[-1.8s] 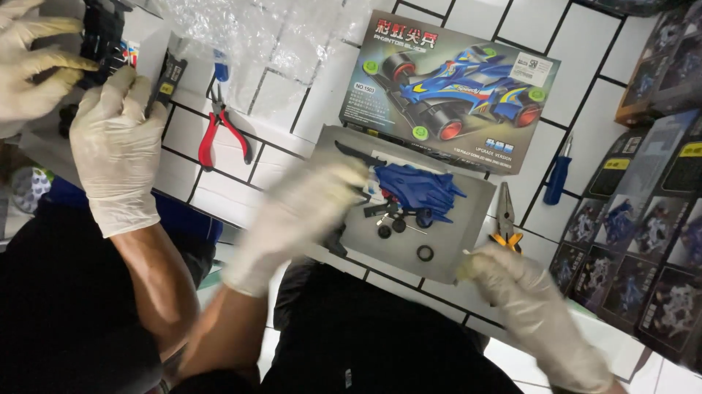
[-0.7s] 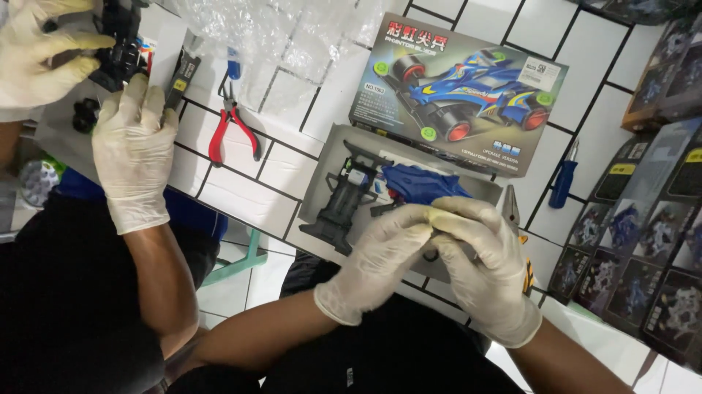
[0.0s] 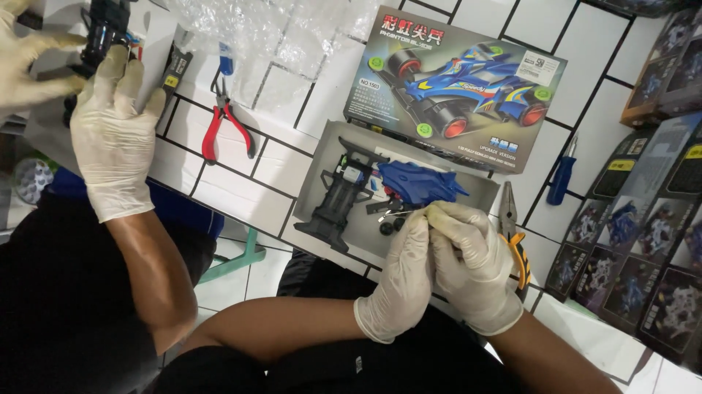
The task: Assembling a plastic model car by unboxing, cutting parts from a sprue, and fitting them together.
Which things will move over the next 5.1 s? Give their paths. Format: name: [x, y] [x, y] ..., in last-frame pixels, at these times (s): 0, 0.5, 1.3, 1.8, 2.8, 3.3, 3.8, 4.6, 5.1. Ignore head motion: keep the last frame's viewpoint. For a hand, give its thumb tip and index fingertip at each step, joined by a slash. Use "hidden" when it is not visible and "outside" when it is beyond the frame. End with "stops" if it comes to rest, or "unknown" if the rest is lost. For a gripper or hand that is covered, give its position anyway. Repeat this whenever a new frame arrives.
black model car chassis: [340, 194] [340, 194] [340, 194] [349, 184] [400, 221] [413, 221] [422, 207] [397, 209] [401, 219]
small silver motor with blue end cap: [352, 173] [352, 173] [352, 173] hidden hidden hidden hidden [418, 206] [422, 210]
small black wheel: hidden [422, 217] [404, 212] [399, 222] stops
left hand: [421, 224]/[449, 215] [423, 230]/[436, 212] [405, 223]/[404, 203] [360, 198]/[337, 139] [369, 215]/[410, 174] [386, 215]/[421, 177] [388, 198]/[428, 154] [405, 226]/[394, 140] [407, 220]/[427, 185]
right hand: [429, 218]/[431, 214] [432, 215]/[435, 216] [431, 219]/[426, 216] [446, 212]/[424, 207] [419, 208]/[411, 200] [422, 212]/[423, 206] [424, 215]/[432, 191] [416, 208]/[425, 195] [424, 211]/[429, 198]

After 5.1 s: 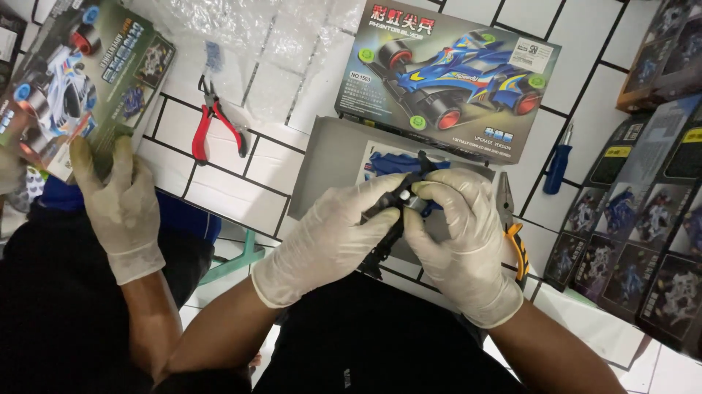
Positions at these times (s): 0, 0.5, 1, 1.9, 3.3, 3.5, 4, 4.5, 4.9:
black model car chassis: [393, 212] [390, 209] [347, 195] [329, 182] stops
small silver motor with blue end cap: [415, 202] [412, 202] [441, 185] [409, 188] [390, 182] [387, 184] [383, 178] [381, 172] [390, 180]
yellow and black needle-nose pliers: [508, 223] [508, 223] [508, 223] [508, 223] [423, 264] [425, 257] [424, 247] [430, 244] [432, 249]
left hand: [398, 213]/[417, 177] [390, 206]/[410, 171] [346, 187]/[341, 145] [424, 202]/[428, 184] [392, 203]/[398, 190] [388, 188]/[412, 203] [381, 197]/[390, 190] [390, 172]/[404, 178] [402, 181]/[415, 189]
right hand: [416, 204]/[421, 190] [415, 202]/[420, 194] [436, 199]/[455, 169] [495, 237]/[505, 220] [468, 297]/[421, 269] [465, 291]/[425, 260] [484, 263]/[457, 246] [463, 267]/[424, 256] [471, 265]/[427, 269]

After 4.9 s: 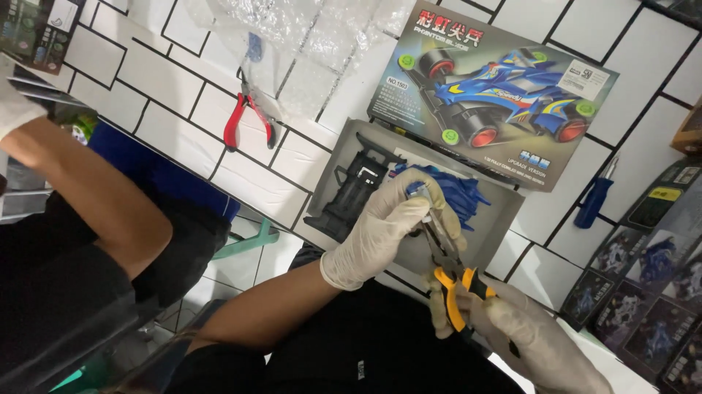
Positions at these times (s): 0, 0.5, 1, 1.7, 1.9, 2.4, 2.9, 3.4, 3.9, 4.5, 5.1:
black model car chassis: [353, 189] [353, 189] [353, 189] [353, 189] [353, 189] [353, 189] [353, 189] [353, 189] [353, 189] [353, 189] [380, 186]
small silver motor with blue end cap: [418, 194] [428, 196] [431, 202] [441, 207] [442, 210] [381, 150] [407, 170] [423, 194] [441, 224] [440, 242] [440, 242]
yellow and black needle-nose pliers: [452, 270] [451, 271] [455, 274] [460, 284] [461, 285] [479, 289] [469, 285] [565, 269] [547, 261] [550, 250] [550, 250]
left hand: [431, 198]/[443, 207] [420, 194]/[457, 204] [422, 199]/[465, 219] [435, 205]/[482, 225] [440, 200]/[483, 224] [379, 156]/[433, 171] [419, 183]/[438, 163] [431, 205]/[458, 190] [446, 239]/[437, 209] [402, 195]/[376, 149] [332, 163]/[382, 124]
right hand: [490, 291]/[442, 285] [483, 297]/[424, 293] [471, 288]/[430, 320] [466, 313]/[436, 320] [469, 312]/[429, 326] [479, 327]/[468, 292] [495, 317]/[468, 309] [550, 297]/[554, 262] [518, 279]/[590, 252] [502, 261]/[575, 232] [519, 267]/[581, 238]

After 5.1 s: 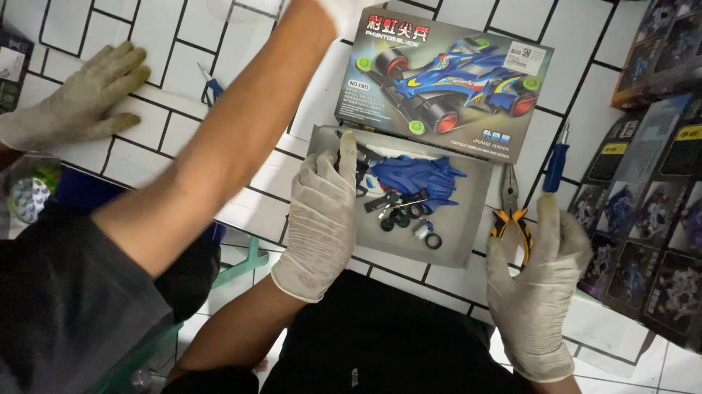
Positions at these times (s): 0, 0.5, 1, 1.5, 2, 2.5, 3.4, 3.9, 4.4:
black model car chassis: [353, 181] [378, 193] [433, 167] [421, 172] [391, 164] [396, 179] [399, 178] [384, 170] [394, 172]
left hand: [306, 170]/[347, 125] [369, 193]/[405, 152] [418, 217]/[460, 176] [396, 154]/[422, 126] [359, 129]/[408, 116] [385, 176]/[379, 132] [375, 136]/[418, 127] [361, 123]/[416, 113] [363, 125]/[413, 117]
right hand: [498, 239]/[546, 200] [447, 226]/[462, 162] [455, 190]/[460, 143] [440, 217]/[452, 172] [424, 221]/[426, 177] [423, 215]/[414, 184] [419, 199]/[413, 185] [424, 210]/[427, 208] [424, 201]/[414, 192]

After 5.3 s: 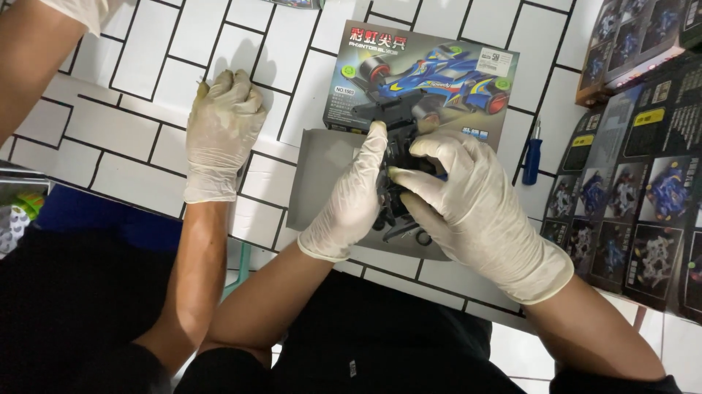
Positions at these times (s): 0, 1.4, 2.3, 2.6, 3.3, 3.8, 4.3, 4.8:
Phantom Blade box lid with blue car picture: [421, 85] [421, 85] [421, 85] [421, 85] [412, 68] [377, 150] [383, 190] [390, 201]
black model car chassis: [397, 164] [401, 173] [374, 185] [374, 185] [374, 185] hidden hidden hidden
left hand: [379, 130]/[402, 115] [392, 159]/[392, 138] [332, 223]/[352, 205] [319, 206]/[322, 200] [307, 81]/[316, 76] [283, 188]/[289, 168] [296, 221]/[291, 191] [307, 237]/[293, 191]
right hand: [407, 185]/[396, 169] [421, 194]/[425, 197] [488, 140]/[496, 134] [487, 137]/[506, 110] [497, 137]/[515, 83] [461, 215]/[477, 162] [478, 252]/[484, 208] [472, 261]/[480, 213]

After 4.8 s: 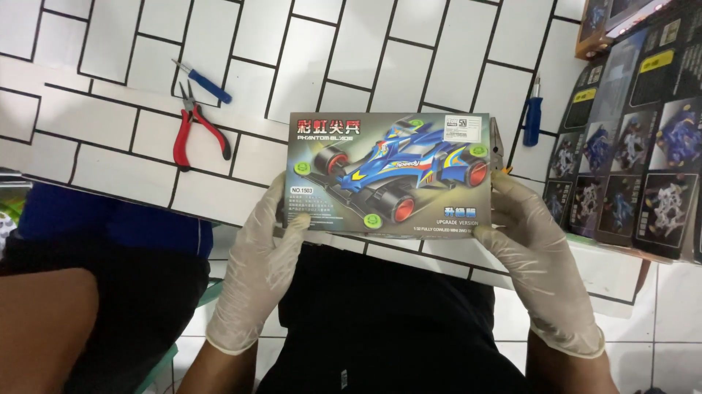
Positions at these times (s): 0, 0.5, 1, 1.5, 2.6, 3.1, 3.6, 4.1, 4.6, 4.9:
Phantom Blade box lid with blue car picture: [388, 173] [391, 172] [399, 167] [401, 150] [397, 149] [403, 100] outside outside outside outside
left hand: [303, 217]/[285, 170] [298, 213]/[292, 175] [303, 214]/[301, 187] [309, 195]/[306, 167] [319, 167]/[303, 142] [329, 145]/[304, 109] [407, 22]/outside outside outside outside
right hand: [477, 229]/[482, 179] [481, 228]/[480, 186] [482, 225]/[482, 176] [489, 203]/[479, 166] [473, 194]/[488, 144] [459, 173]/[475, 129] [469, 57]/[521, 1] outside outside outside

